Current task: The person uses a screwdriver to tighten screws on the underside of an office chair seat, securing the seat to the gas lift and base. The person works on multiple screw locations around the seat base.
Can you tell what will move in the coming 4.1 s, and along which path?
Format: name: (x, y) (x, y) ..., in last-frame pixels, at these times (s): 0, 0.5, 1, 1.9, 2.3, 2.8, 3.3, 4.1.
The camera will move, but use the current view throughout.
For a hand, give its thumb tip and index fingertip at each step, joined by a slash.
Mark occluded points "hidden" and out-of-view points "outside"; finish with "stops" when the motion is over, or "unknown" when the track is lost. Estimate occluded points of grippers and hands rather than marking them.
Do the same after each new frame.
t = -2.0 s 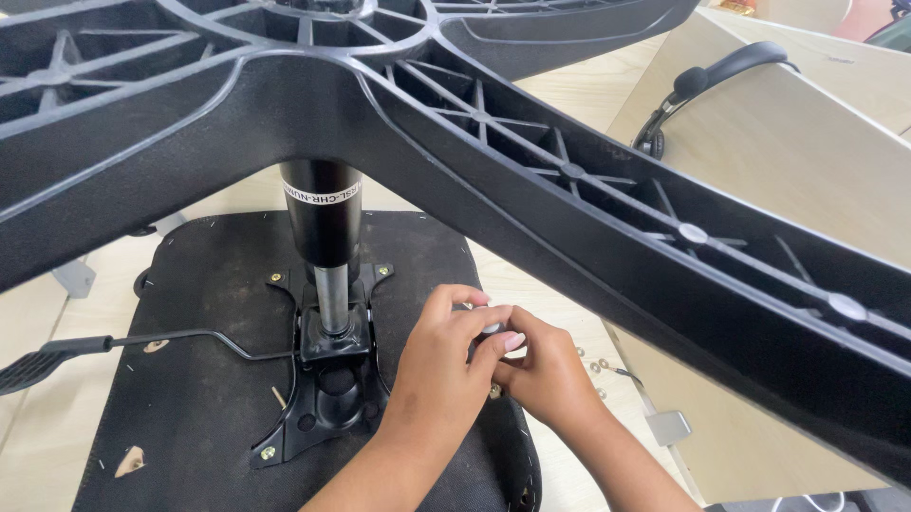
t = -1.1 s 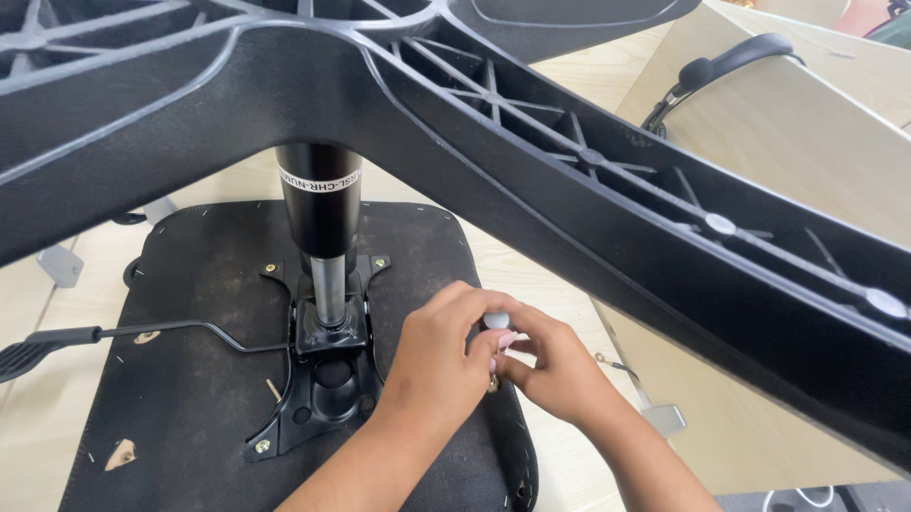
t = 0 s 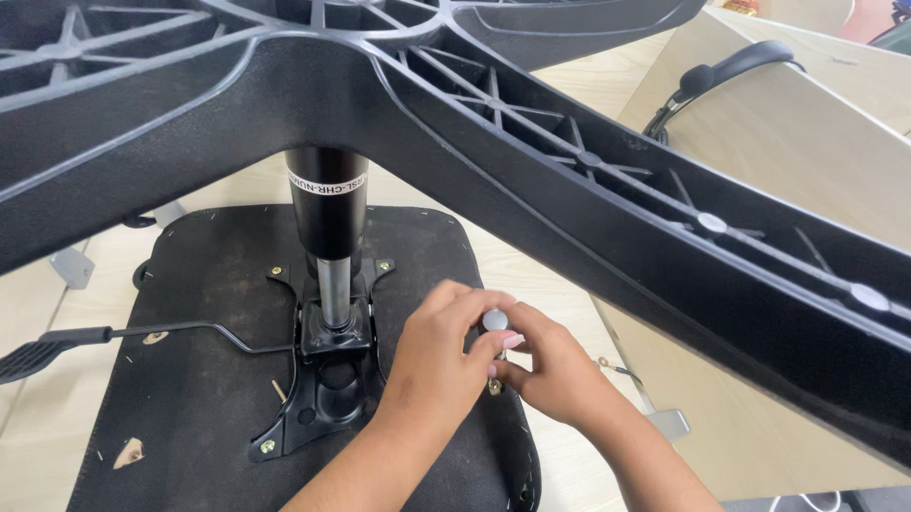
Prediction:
red and black screwdriver: (495, 338) (506, 343) (505, 343) (432, 330) (381, 346) stops
left hand: (505, 341)/(510, 307) (519, 347)/(519, 318) (507, 337)/(532, 307) (464, 323)/(452, 321) (404, 324)/(397, 327) (407, 330)/(398, 335) stops
right hand: (488, 371)/(484, 309) (497, 356)/(511, 328) (490, 357)/(502, 322) (489, 385)/(486, 374) (499, 392)/(491, 378) (485, 384)/(493, 381) (502, 399)/(496, 388) (501, 392)/(486, 377)

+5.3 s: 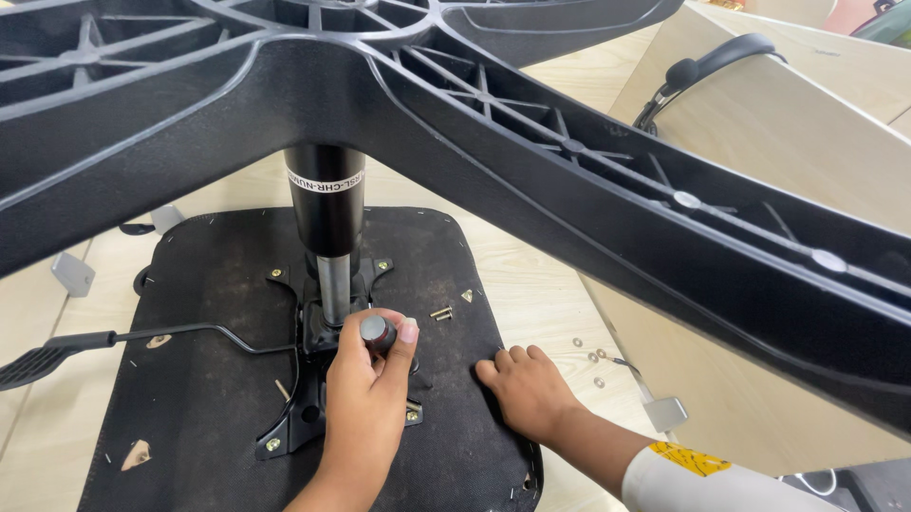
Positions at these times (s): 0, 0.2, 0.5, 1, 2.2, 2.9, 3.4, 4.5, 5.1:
red and black screwdriver: (387, 346) (387, 347) (387, 347) (384, 344) (385, 345) (375, 343) (377, 346) (335, 340) (338, 351)
left hand: (411, 325)/(403, 328) (411, 324)/(405, 327) (411, 324)/(401, 328) (406, 323)/(397, 326) (406, 325)/(400, 329) (399, 322)/(391, 327) (401, 324)/(394, 328) (358, 322)/(349, 318) (360, 332)/(352, 326)
right hand: (503, 386)/(489, 376) (486, 374)/(501, 382) (480, 371)/(503, 379) (499, 386)/(489, 369) (496, 386)/(497, 377) (502, 386)/(487, 371) (476, 366)/(497, 384) (397, 379)/(397, 331) (422, 351)/(442, 306)

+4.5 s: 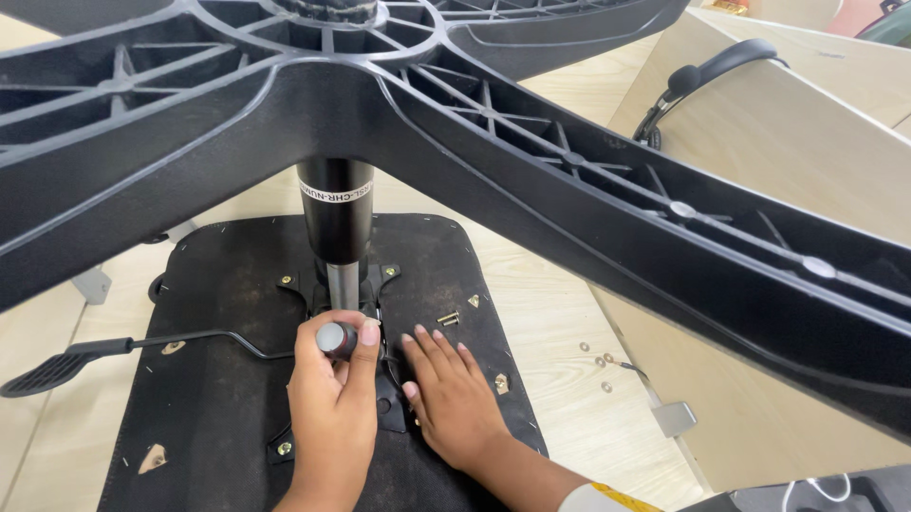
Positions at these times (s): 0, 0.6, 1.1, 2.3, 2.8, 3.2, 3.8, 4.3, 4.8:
red and black screwdriver: (349, 348) (352, 358) (360, 360) (370, 370) (388, 379) stops
brass screw: (447, 317) (447, 317) (458, 338) hidden hidden hidden (541, 494) hidden hidden
brass screw: (450, 323) (450, 323) (440, 350) (445, 373) stops
left hand: (371, 330)/(362, 326) (373, 340)/(365, 334) (381, 339)/(369, 337) (392, 353)/(381, 350) (413, 362)/(405, 364) stops
right hand: (409, 386)/(409, 339) (433, 359)/(453, 313) (452, 364)/(441, 349) (536, 509)/(527, 503) (546, 494)/(541, 497) (548, 492)/(531, 488) (523, 506)/(540, 482) (524, 503)/(544, 497) (539, 503)/(530, 481)

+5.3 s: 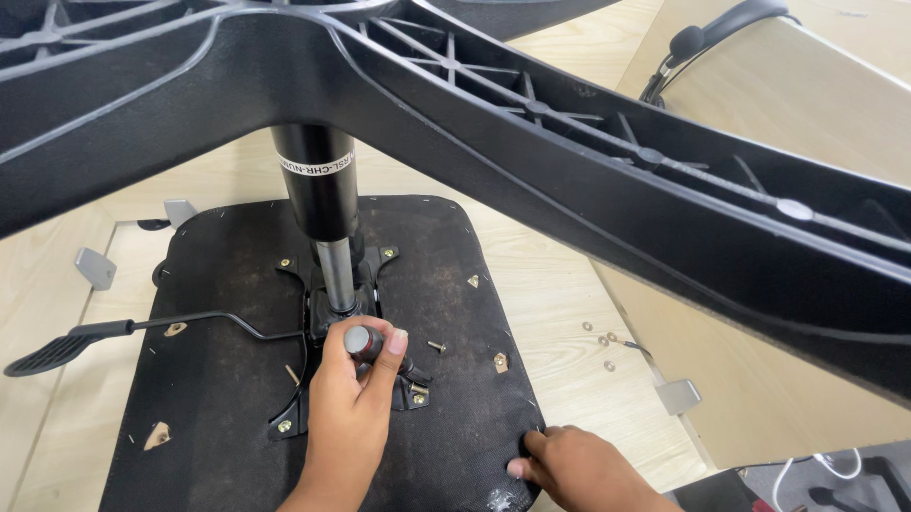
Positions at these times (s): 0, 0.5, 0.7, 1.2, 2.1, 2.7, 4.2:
left hand: (400, 334)/(392, 337) (404, 336)/(396, 340) (414, 339)/(405, 342) (418, 342)/(409, 344) (417, 342)/(408, 347) (417, 343)/(407, 346) (378, 341)/(373, 338)
right hand: (513, 467)/(541, 465) (559, 472)/(525, 441) (528, 466)/(519, 446) (537, 468)/(523, 445) (518, 461)/(527, 455) (527, 469)/(525, 459) (533, 471)/(528, 456)

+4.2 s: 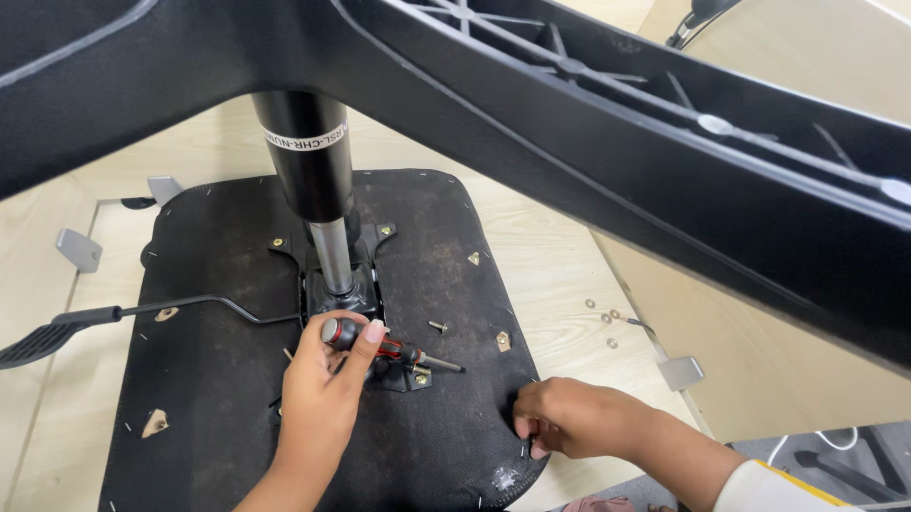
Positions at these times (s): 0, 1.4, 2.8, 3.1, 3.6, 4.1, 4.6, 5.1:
red and black screwdriver: (384, 346) (394, 347) (493, 382) (490, 374) (497, 373) (488, 368) stops
brass screw: (535, 438) hidden (524, 419) (521, 420) (526, 426) (527, 432) (526, 436) hidden
left hand: (376, 328)/(371, 326) (400, 330)/(387, 326) (509, 387)/(498, 364) (507, 367)/(490, 350) (515, 371)/(499, 333) (487, 363)/(481, 322) (471, 349)/(473, 310) (482, 345)/(462, 290)
right hand: (536, 453)/(531, 439) (529, 447)/(536, 439) (529, 427)/(520, 414) (523, 426)/(512, 417) (523, 430)/(515, 420) (519, 436)/(515, 423) (514, 439)/(512, 418) (511, 443)/(516, 423)

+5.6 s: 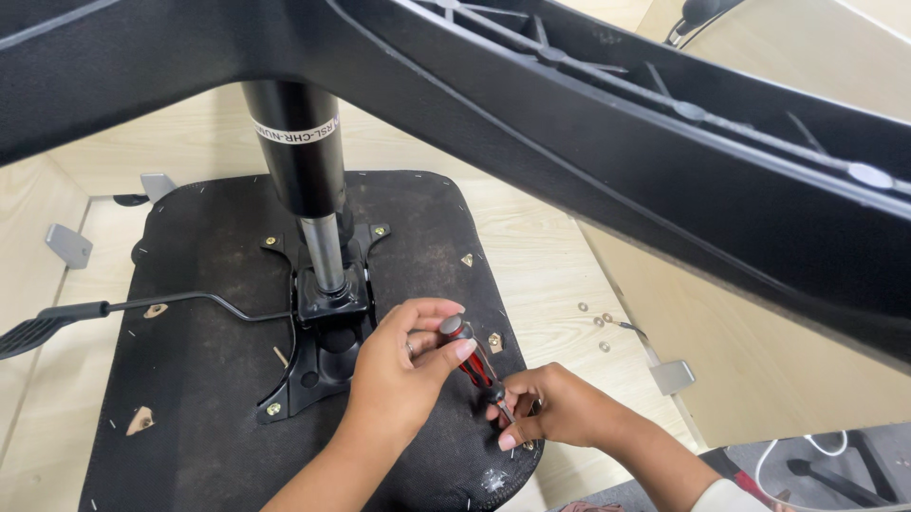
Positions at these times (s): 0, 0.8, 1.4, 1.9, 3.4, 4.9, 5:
red and black screwdriver: (478, 370) (469, 377) (487, 367) (486, 368) (488, 369) (506, 377) (503, 375)
left hand: (468, 348)/(456, 310) (464, 333)/(462, 304) (478, 341)/(468, 326) (478, 334)/(482, 313) (489, 347)/(474, 304) (513, 366)/(517, 330) (508, 358)/(516, 323)
right hand: (504, 446)/(504, 424) (505, 443)/(514, 424) (506, 445)/(514, 426) (504, 451)/(514, 428) (510, 454)/(522, 432) (510, 444)/(528, 432) (507, 445)/(530, 432)

